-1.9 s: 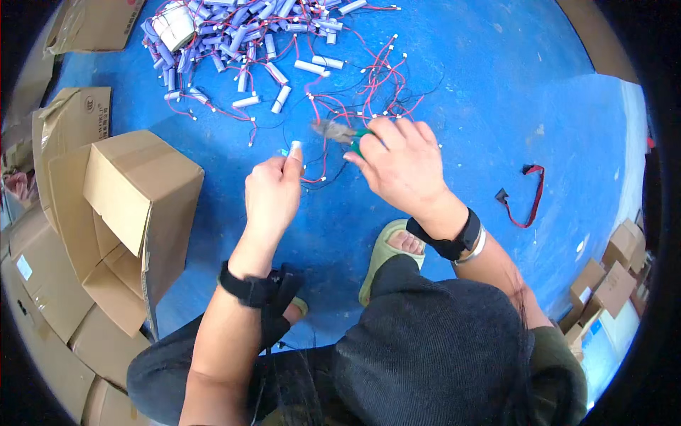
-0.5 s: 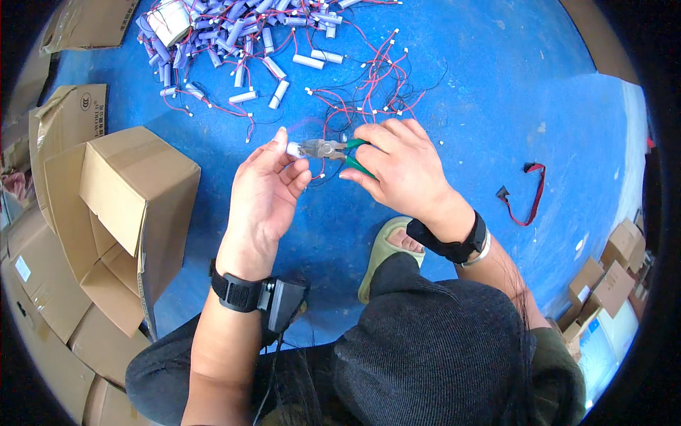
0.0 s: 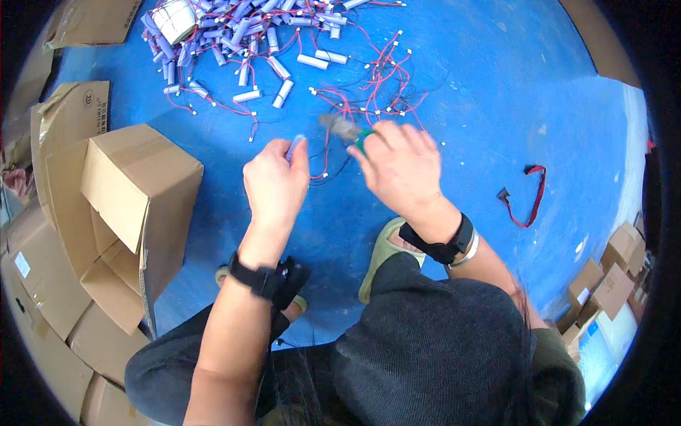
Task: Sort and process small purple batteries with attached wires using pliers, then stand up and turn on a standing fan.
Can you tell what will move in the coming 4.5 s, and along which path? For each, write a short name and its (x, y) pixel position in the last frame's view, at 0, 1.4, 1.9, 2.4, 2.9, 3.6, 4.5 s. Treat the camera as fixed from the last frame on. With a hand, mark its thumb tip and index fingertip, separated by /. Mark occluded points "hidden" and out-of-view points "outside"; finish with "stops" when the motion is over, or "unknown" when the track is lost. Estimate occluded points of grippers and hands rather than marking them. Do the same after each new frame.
green-handled pliers: (353, 133) (384, 146) (369, 130) (355, 123) (343, 146) (323, 142) (333, 163)
purple battery: (295, 148) (271, 106) (268, 94) (244, 124) (281, 163) hidden (277, 182)
purple battery: (283, 94) hidden (286, 84) (267, 98) (294, 140) (288, 147) (284, 150)
left hand: (299, 143)/(286, 150) (267, 84)/(276, 84) (281, 85)/(277, 87) (260, 106)/(251, 106) (292, 156)/(290, 146) (287, 160)/(284, 144) (268, 145)/(275, 145)
right hand: (352, 160)/(373, 152) (395, 174)/(400, 159) (377, 157)/(385, 144) (363, 153)/(370, 137) (352, 179)/(363, 161) (334, 173)/(346, 154) (336, 193)/(354, 179)

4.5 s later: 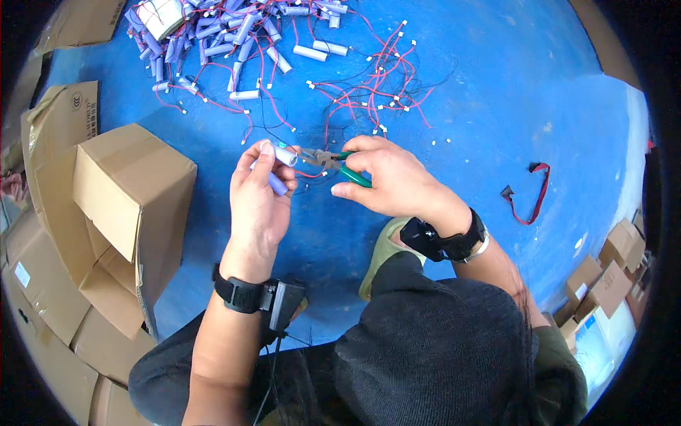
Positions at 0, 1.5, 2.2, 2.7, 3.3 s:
green-handled pliers: (334, 162) (380, 175) (379, 159) (349, 157) (349, 171)
purple battery: (276, 183) (265, 158) (278, 171) (287, 179) (287, 180)
purple battery: (283, 154) (274, 123) (279, 84) (292, 169) (293, 166)
purple battery: (279, 60) (279, 60) (291, 81) (307, 161) (312, 164)
left hand: (265, 144)/(273, 144) (268, 109)/(275, 99) (297, 85)/(276, 91) (314, 169)/(306, 162) (311, 169)/(302, 154)
right hand: (339, 194)/(356, 178) (397, 193)/(405, 182) (386, 180)/(394, 168) (355, 184)/(364, 170) (350, 187)/(367, 175)

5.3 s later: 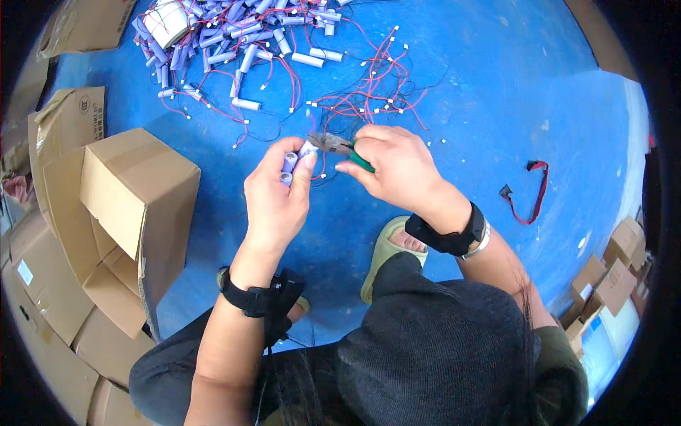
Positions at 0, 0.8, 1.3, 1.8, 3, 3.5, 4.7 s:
green-handled pliers: (345, 148) (381, 131) (372, 153) (325, 136) (335, 139) (383, 102) (346, 141)
purple battery: (247, 104) (247, 104) (236, 103) (274, 138) (292, 139) (292, 159) (302, 135)
left hand: (309, 156)/(302, 148) (56, 201)/(51, 197) (243, 109)/(237, 117) (283, 151)/(277, 125) (291, 152)/(294, 122) (290, 159)/(278, 165) (278, 132)/(289, 127)
right hand: (343, 176)/(364, 166) (385, 156)/(395, 141) (358, 191)/(365, 176) (332, 168)/(340, 144) (342, 174)/(356, 151) (377, 130)/(393, 127) (344, 172)/(360, 154)

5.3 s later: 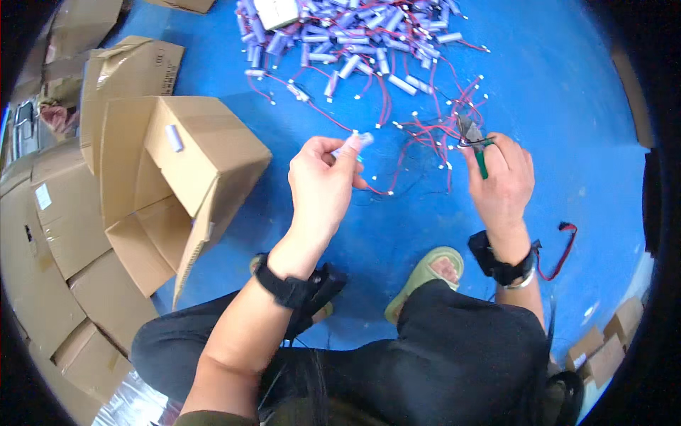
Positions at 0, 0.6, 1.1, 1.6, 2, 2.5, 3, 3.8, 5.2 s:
green-handled pliers: (476, 143) (487, 172) (469, 183) (454, 188) (454, 188) (442, 174) (418, 175) (431, 172) (438, 180)
purple battery: (355, 145) (175, 132) hidden hidden hidden hidden hidden hidden hidden
purple battery: (298, 93) (298, 93) (298, 93) (298, 93) (298, 93) (364, 138) (389, 148) (411, 156) (387, 150)
left hand: (355, 138)/(348, 150) (182, 128)/(170, 124) (142, 149)/(155, 165) (167, 80)/(142, 64) (310, 101)/(304, 104) (363, 146)/(365, 143) (385, 163)/(378, 142) (390, 169)/(396, 142) (364, 138)/(363, 143)
right hand: (463, 151)/(481, 151) (494, 196)/(501, 183) (477, 207)/(483, 193) (463, 211)/(467, 196) (459, 215)/(466, 195) (441, 197)/(439, 189) (416, 201)/(427, 197) (426, 210)/(443, 189) (442, 210)/(455, 196)

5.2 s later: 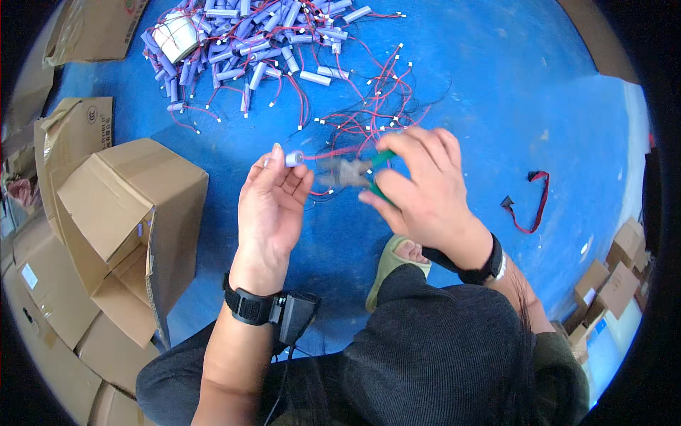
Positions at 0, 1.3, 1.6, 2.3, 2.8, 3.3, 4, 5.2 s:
green-handled pliers: (360, 173) (460, 105) (427, 158) (405, 156) (353, 168) (345, 180) (341, 189) (353, 134)
purple battery: (293, 159) (363, 138) (291, 125) (297, 150) (298, 210) (292, 220) (283, 204) (307, 217)
purple battery: (315, 78) (315, 78) (315, 78) (315, 126) (313, 177) (309, 185) (288, 176) (302, 185)
left hand: (274, 150)/(276, 155) (356, 126)/(355, 154) (285, 112)/(291, 116) (303, 116)/(306, 129) (303, 169)/(311, 173) (306, 184)/(311, 171) (278, 163)/(290, 168) (306, 181)/(312, 191)
right hand: (373, 203)/(382, 184) (449, 121)/(462, 123) (434, 172)/(438, 156) (411, 176)/(417, 163) (355, 197)/(362, 178) (351, 203)/(360, 189) (346, 220)/(360, 202) (351, 155)/(373, 147)

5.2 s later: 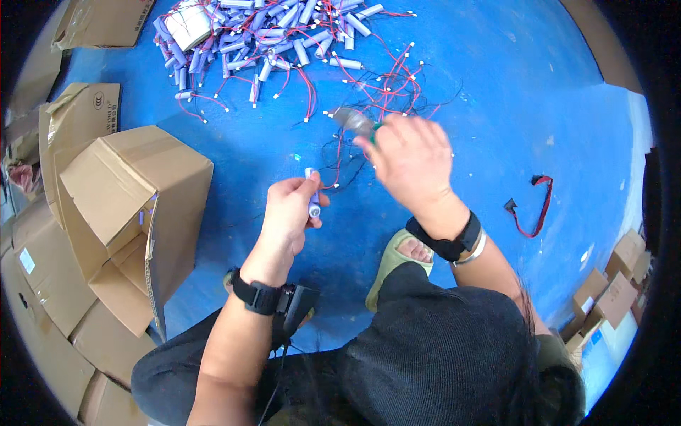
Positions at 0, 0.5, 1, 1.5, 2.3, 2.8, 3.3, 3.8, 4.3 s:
green-handled pliers: (364, 128) (380, 142) (412, 153) (410, 149) (377, 162) (367, 151) (367, 167) (365, 157) (371, 151)
purple battery: (315, 208) (94, 240) hidden hidden hidden hidden hidden hidden hidden
purple battery: (311, 176) (87, 229) hidden hidden hidden hidden hidden hidden hidden
purple battery: (346, 63) (346, 63) (348, 62) (354, 130) (345, 147) (327, 148) (299, 145) (321, 142) (331, 148)
left hand: (316, 172)/(320, 183) (71, 232)/(76, 227) (346, 73)/(347, 63) (352, 138)/(356, 127) (336, 157)/(339, 112) (318, 161)/(314, 125) (280, 137)/(284, 134) (296, 134)/(306, 133) (304, 138)/(315, 142)
right hand: (361, 148)/(383, 141) (384, 164)/(392, 149) (420, 177)/(428, 161) (412, 177)/(423, 165) (378, 195)/(393, 181) (370, 179)/(389, 170) (374, 195)/(387, 176) (365, 189)/(385, 173) (372, 171)/(391, 161)

